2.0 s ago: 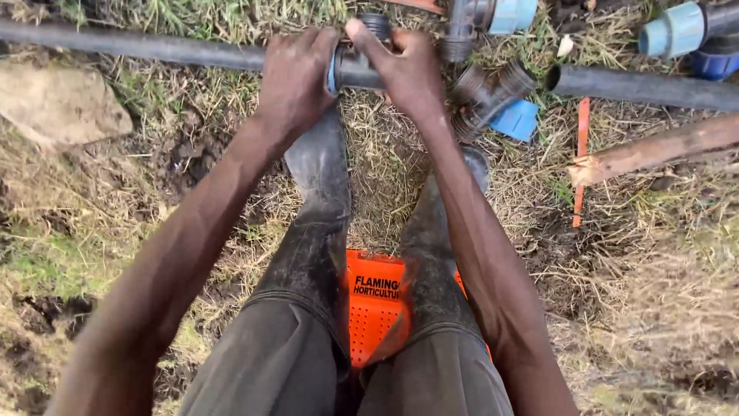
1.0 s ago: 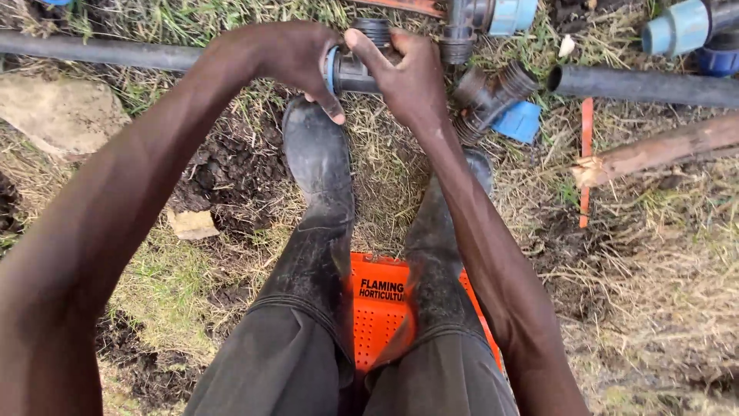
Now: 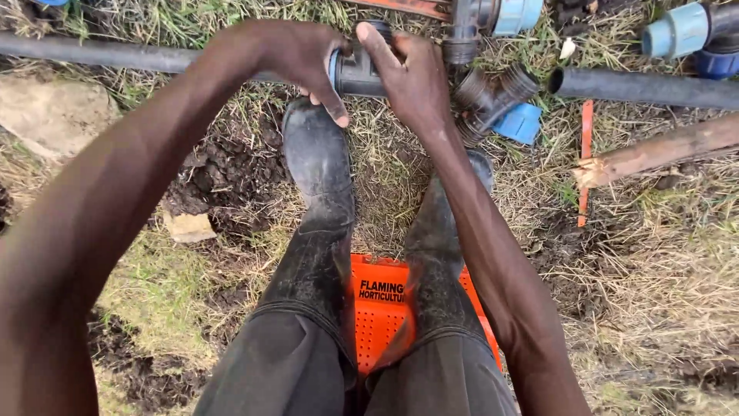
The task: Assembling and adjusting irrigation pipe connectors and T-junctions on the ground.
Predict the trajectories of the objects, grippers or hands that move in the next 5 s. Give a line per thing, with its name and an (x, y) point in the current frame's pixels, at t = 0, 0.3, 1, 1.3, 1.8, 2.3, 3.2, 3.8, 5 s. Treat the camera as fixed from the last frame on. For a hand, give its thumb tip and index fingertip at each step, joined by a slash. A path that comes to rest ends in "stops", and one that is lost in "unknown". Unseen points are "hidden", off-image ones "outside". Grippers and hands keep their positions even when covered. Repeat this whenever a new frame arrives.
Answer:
black T-junction fitting: (365, 69) (360, 72) (357, 71) (360, 66) (369, 52) (370, 50) (361, 70) (375, 63) (368, 61)
blue compression nut: (334, 70) (336, 75) (336, 80) (334, 74) (336, 68) (340, 69) (343, 79) (317, 79) (337, 72)
long black irrigation pipe: (139, 57) (140, 57) (137, 61) (143, 55) (134, 54) (129, 53) (124, 56) (110, 52) (109, 55)
left hand: (338, 121)/(349, 72) (333, 116)/(347, 79) (341, 92)/(342, 55) (350, 120)/(345, 59) (345, 121)/(345, 66) (337, 109)/(340, 73) (344, 101)/(342, 63) (343, 116)/(347, 75) (327, 113)/(357, 62)
right hand: (368, 34)/(389, 76) (366, 33)/(379, 37) (357, 11)/(375, 59) (355, 13)/(372, 53) (346, 33)/(365, 30) (346, 47)/(369, 38) (353, 17)/(373, 63) (345, 24)/(403, 13) (345, 75)/(375, 47)

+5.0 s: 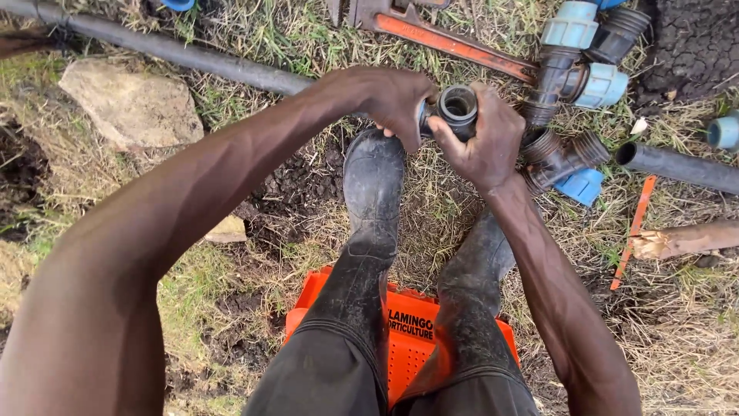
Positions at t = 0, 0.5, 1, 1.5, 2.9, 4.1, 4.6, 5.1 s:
black T-junction fitting: (455, 111) (462, 104) (445, 120) (447, 116) (447, 128) (453, 123) (456, 118) (458, 117)
blue compression nut: (421, 114) (422, 116) (419, 125) (424, 119) (407, 126) stops
long black irrigation pipe: (225, 65) (231, 63) (233, 68) (228, 62) (209, 66) (222, 64) stops
left hand: (407, 150)/(438, 108) (416, 150)/(433, 116) (412, 151)/(416, 123) (416, 134)/(438, 98) (191, 76)/(198, 74) (221, 40)/(223, 50) (221, 38)/(226, 50) (336, 102)/(283, 54)
right hand: (434, 121)/(461, 99) (452, 99)/(462, 100) (462, 74)/(453, 112) (460, 69)/(452, 108) (454, 76)/(456, 130) (426, 112)/(449, 111) (427, 115)/(457, 101) (426, 113)/(460, 102)

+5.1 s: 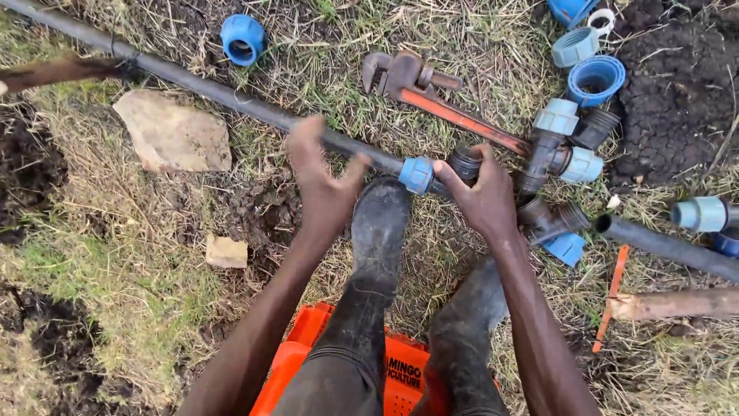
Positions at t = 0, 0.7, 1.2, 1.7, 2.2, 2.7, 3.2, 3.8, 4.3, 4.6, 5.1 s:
black T-junction fitting: (460, 173) (456, 176) (451, 177) (447, 176) (454, 165) (453, 164) (448, 178) (452, 178) (450, 176) stops
long black irrigation pipe: (263, 112) (270, 114) (260, 111) (263, 109) (256, 109) (245, 106) (248, 111) (252, 108) (257, 115) (255, 110) (258, 108)
left hand: (360, 152)/(322, 110) (419, 204)/(439, 176) (428, 199)/(438, 170) (418, 197)/(432, 136) (321, 142)/(308, 121) (231, 109)/(238, 110) (246, 106)/(241, 107) (321, 136)/(279, 107) (429, 203)/(426, 164) (427, 199)/(430, 158) (428, 197)/(432, 160)
right hand: (433, 168)/(461, 162) (448, 162)/(465, 161) (458, 146)/(457, 165) (445, 143)/(452, 153) (437, 169)/(478, 152) (434, 162)/(464, 152) (438, 162)/(480, 153) (441, 165)/(465, 163) (435, 179)/(462, 166) (454, 183)/(486, 158) (444, 167)/(453, 153)

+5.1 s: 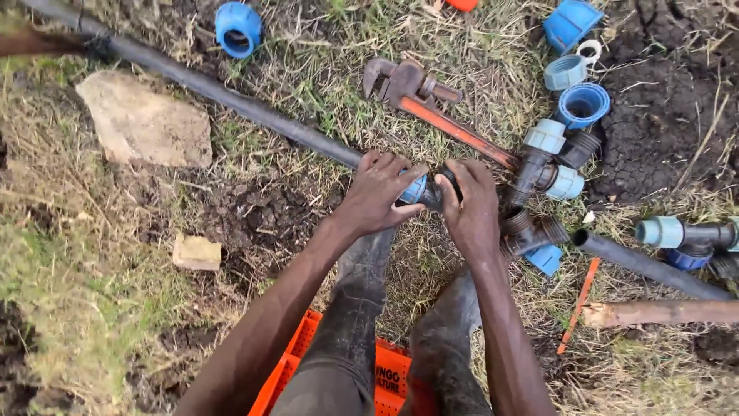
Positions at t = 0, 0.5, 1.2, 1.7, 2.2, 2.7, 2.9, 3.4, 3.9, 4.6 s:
black T-junction fitting: (439, 192) (446, 187) (444, 193) (441, 191) (457, 193) stops
long black irrigation pipe: (248, 109) (247, 108) (259, 111) (255, 111) (267, 112) (265, 112) (262, 110) (257, 110) (254, 107) (251, 110)
left hand: (421, 209)/(425, 172) (422, 214)/(433, 164) (419, 205)/(458, 162) (418, 205)/(453, 162) (427, 200)/(470, 158) (427, 205)/(461, 157) (425, 207)/(458, 159) (424, 203)/(453, 158) (406, 206)/(419, 145) (417, 207)/(413, 161)
right hand: (438, 181)/(447, 166) (438, 183)/(451, 163) (433, 216)/(458, 159) (439, 215)/(455, 160) (451, 226)/(485, 199) (457, 203)/(469, 194) (457, 204)/(471, 197) (459, 203)/(474, 195) (447, 212)/(469, 197) (451, 198)/(471, 195)

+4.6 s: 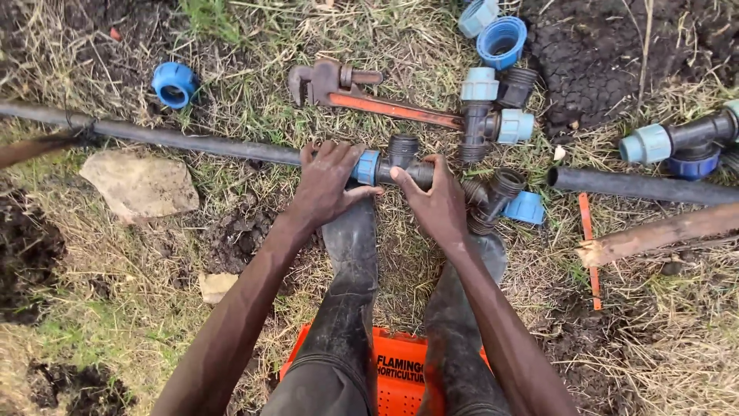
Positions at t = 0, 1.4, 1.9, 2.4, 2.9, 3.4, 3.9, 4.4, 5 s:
left hand: (376, 192)/(364, 149) (358, 184)/(328, 152) (360, 186)/(339, 154) (359, 184)/(341, 153) (359, 184)/(344, 153) (360, 183)/(346, 152) (359, 183)/(346, 152) (365, 192)/(350, 151) (362, 190)/(350, 153)
right hand: (394, 175)/(422, 167) (439, 229)/(441, 244) (440, 228)/(441, 244) (441, 228)/(442, 243) (443, 231)/(445, 242) stops

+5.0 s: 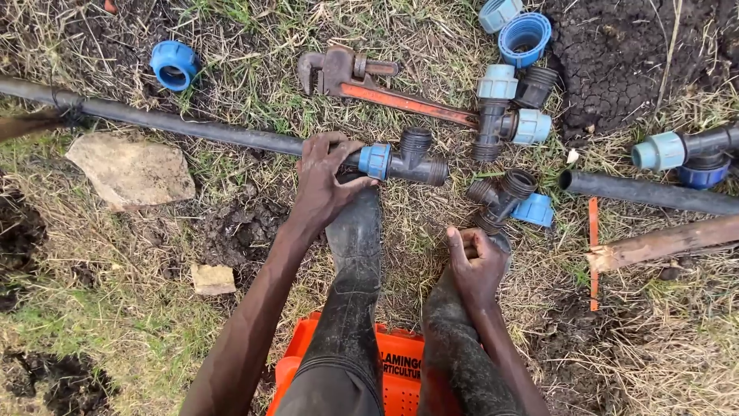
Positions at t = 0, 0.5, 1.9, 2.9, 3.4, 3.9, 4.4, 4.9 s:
long black irrigation pipe: (208, 131) (208, 131) (215, 129) (216, 128) (216, 130) (219, 128) (231, 129) (239, 129)
left hand: (372, 185)/(362, 147) (361, 170)/(357, 155) (354, 159)/(347, 148) (350, 152)/(344, 142) (349, 150)/(343, 142) (352, 148)/(345, 140) (348, 150)/(344, 146) (348, 150)/(346, 146)
right hand: (454, 230)/(456, 241) (454, 229)/(456, 240) (441, 222)/(447, 221) (453, 169)/(460, 149) (449, 169)/(457, 150) (431, 190)/(455, 163) (497, 231)/(501, 208) (555, 235)/(501, 212)

